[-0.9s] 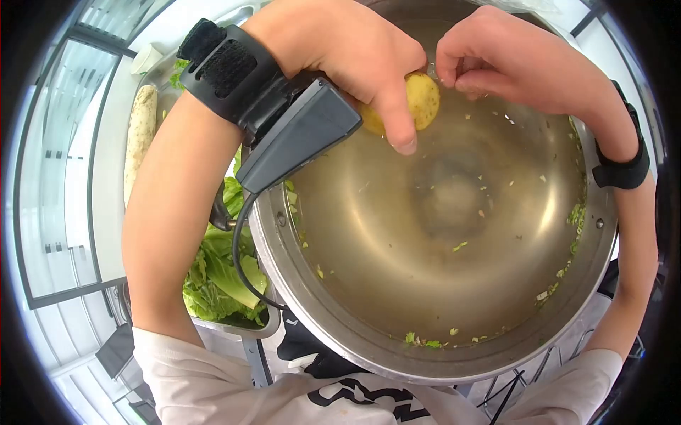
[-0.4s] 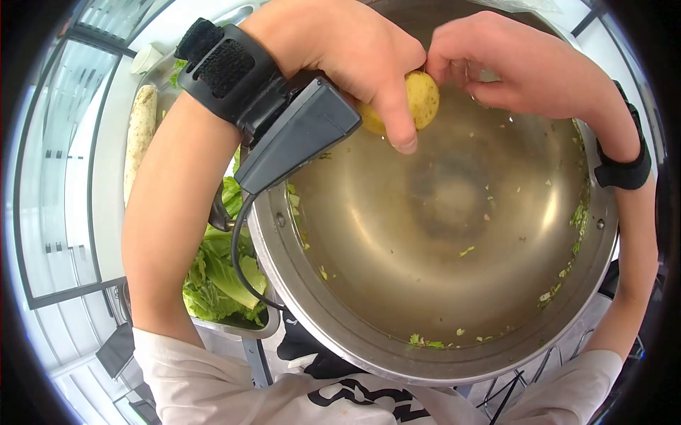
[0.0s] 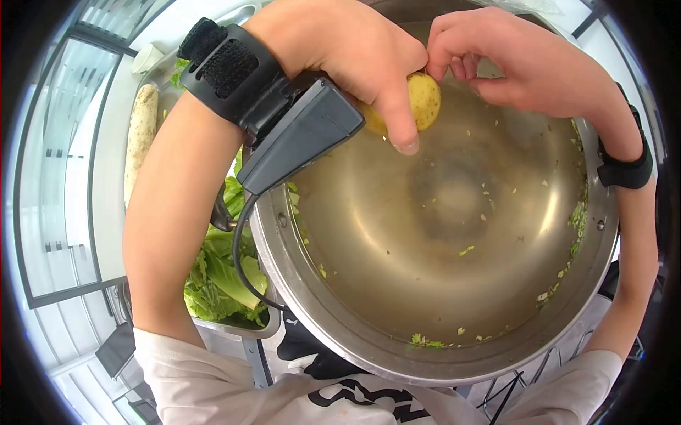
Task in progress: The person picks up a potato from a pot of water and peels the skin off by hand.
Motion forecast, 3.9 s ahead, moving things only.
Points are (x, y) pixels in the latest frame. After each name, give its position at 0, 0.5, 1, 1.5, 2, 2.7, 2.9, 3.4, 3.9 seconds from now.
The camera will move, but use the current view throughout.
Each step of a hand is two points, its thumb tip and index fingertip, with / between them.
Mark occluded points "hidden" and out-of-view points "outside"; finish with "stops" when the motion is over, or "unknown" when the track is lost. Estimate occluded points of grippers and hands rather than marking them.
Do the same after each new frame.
yellow potato: (408, 104) (410, 105) (420, 94) (423, 90) (407, 97) (411, 89) stops
left hand: (432, 152)/(410, 128) (426, 159)/(399, 126) (417, 135)/(426, 89) (407, 133)/(430, 83) (438, 127)/(427, 82) (458, 101)/(437, 80) (455, 103)/(436, 86) (454, 101)/(430, 86) (452, 103)/(429, 87)
right hand: (485, 87)/(450, 77) (486, 78)/(459, 82) (476, 84)/(474, 87) (465, 83)/(469, 87) (463, 76)/(474, 81) (489, 83)/(464, 78) (487, 77)/(465, 81) (485, 75)/(466, 85) (476, 86)/(477, 94)

